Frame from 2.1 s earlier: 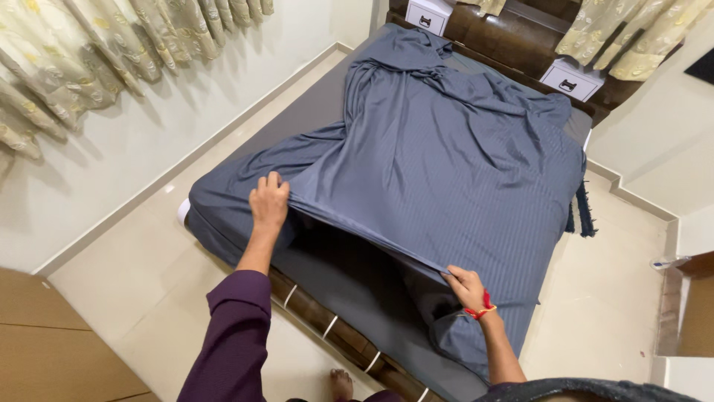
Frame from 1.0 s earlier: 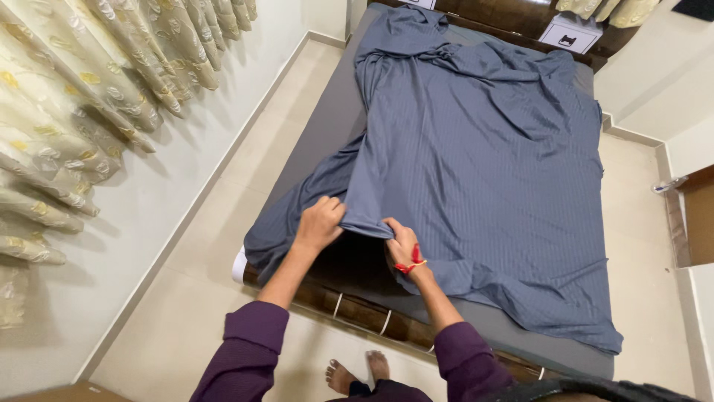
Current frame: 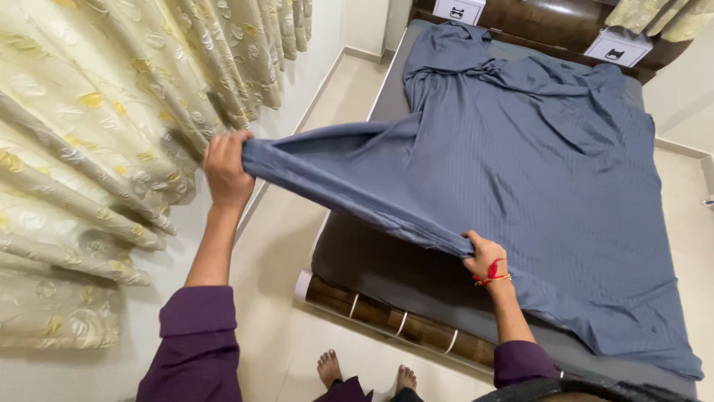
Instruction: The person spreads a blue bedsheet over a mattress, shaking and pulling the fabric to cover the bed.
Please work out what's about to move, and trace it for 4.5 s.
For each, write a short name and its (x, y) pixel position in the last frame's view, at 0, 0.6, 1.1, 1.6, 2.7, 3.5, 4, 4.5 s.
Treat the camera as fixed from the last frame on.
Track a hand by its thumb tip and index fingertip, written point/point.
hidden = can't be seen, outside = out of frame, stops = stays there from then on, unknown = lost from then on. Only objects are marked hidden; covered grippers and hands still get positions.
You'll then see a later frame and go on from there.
blue striped bedsheet: (513, 173) (488, 182) (498, 205) (489, 202) (490, 159) (511, 158) (503, 182) (498, 192)
left hand: (249, 159)/(252, 146) (222, 252)/(224, 249) (423, 323)/(423, 304) (423, 335)/(425, 321) (296, 193)/(291, 188) (328, 242)/(329, 218) (392, 258)/(394, 261) (414, 246)/(408, 256)
right hand: (465, 256)/(464, 240) (445, 292)/(443, 283) (436, 325)/(437, 300) (442, 340)/(442, 327) (353, 242)/(375, 234) (373, 252)/(370, 255) (415, 269)/(407, 270) (407, 279)/(420, 289)

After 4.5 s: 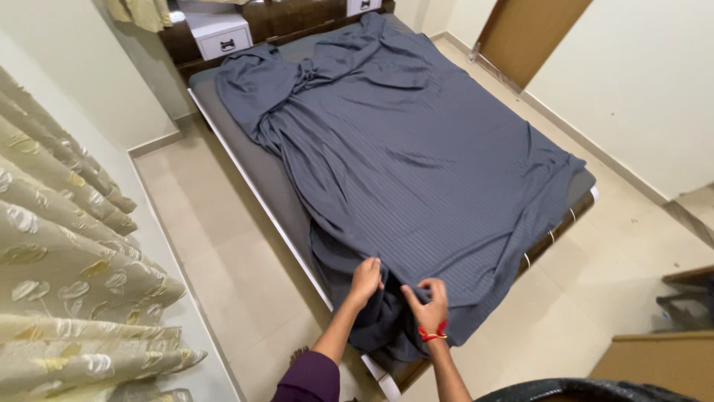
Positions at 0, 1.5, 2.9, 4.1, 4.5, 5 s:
blue striped bedsheet: (396, 156) (404, 148) (409, 153) (393, 145) (410, 154) (392, 155)
left hand: (380, 256)/(382, 267) (413, 307)/(414, 281) (406, 215)/(398, 205) (400, 264)/(398, 264) (447, 291)/(449, 286) (384, 240)/(386, 237)
right hand: (400, 287)/(414, 283) (470, 278)/(458, 262) (446, 287)/(445, 277) (555, 355)/(550, 347) (492, 338)/(489, 332) (457, 310)/(486, 296)

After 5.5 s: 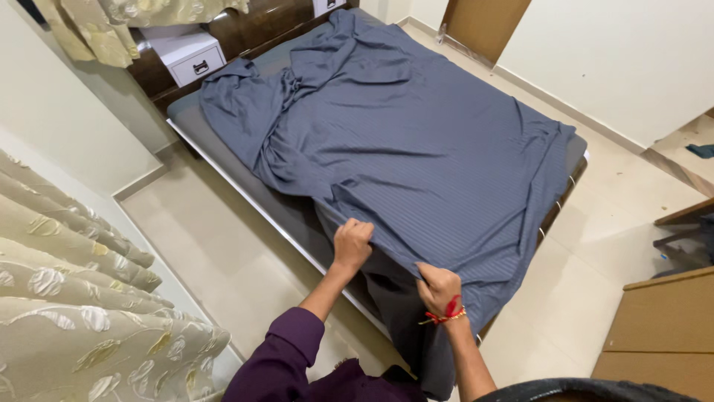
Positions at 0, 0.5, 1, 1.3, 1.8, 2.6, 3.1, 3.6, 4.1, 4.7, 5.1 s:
blue striped bedsheet: (396, 151) (389, 144) (373, 134) (380, 123) (354, 104) (334, 90) (340, 91) (312, 69) (268, 47) (265, 47) outside
left hand: (366, 234)/(368, 234) (375, 251)/(382, 237) (317, 188)/(321, 186) (340, 175)/(340, 172) (267, 132)/(268, 131) (257, 115)/(257, 107) (233, 138)/(239, 128) (131, 57)/(131, 49) (159, 51)/(160, 43) (98, 79)/(105, 72) outside
right hand: (419, 277)/(418, 267) (428, 246)/(430, 245) (465, 226)/(473, 222) (364, 196)/(381, 175) (350, 172)/(351, 167) (272, 131)/(281, 118) (278, 112)/(281, 114) (310, 111)/(317, 115) (186, 98)/(202, 89) (198, 103)/(201, 106) (162, 107)/(175, 97)

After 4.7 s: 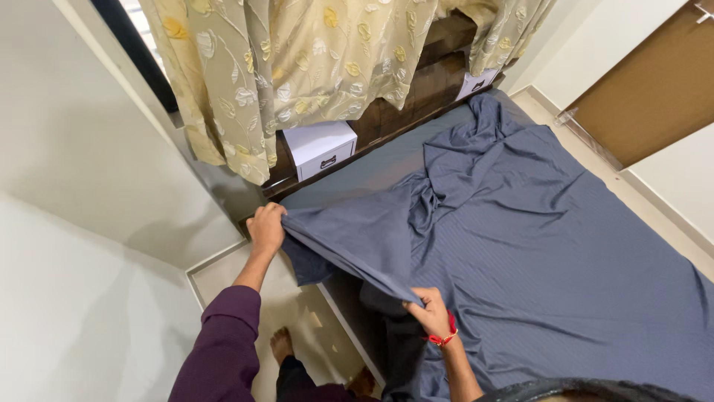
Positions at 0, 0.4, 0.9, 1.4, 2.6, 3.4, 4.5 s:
blue striped bedsheet: (535, 279) (437, 238) (409, 210) (414, 208) (509, 223) (473, 183) (494, 219)
left hand: (277, 220)/(286, 213) (178, 192)/(178, 185) (168, 211)/(166, 208) (189, 249)/(195, 237) (345, 206)/(334, 192) (328, 189)/(324, 181) (330, 189)/(328, 185)
right hand: (405, 303)/(404, 303) (338, 264)/(349, 244) (274, 212)/(272, 199) (237, 210)/(239, 207) (412, 231)/(426, 221) (388, 155)/(389, 154) (398, 197)/(403, 192)

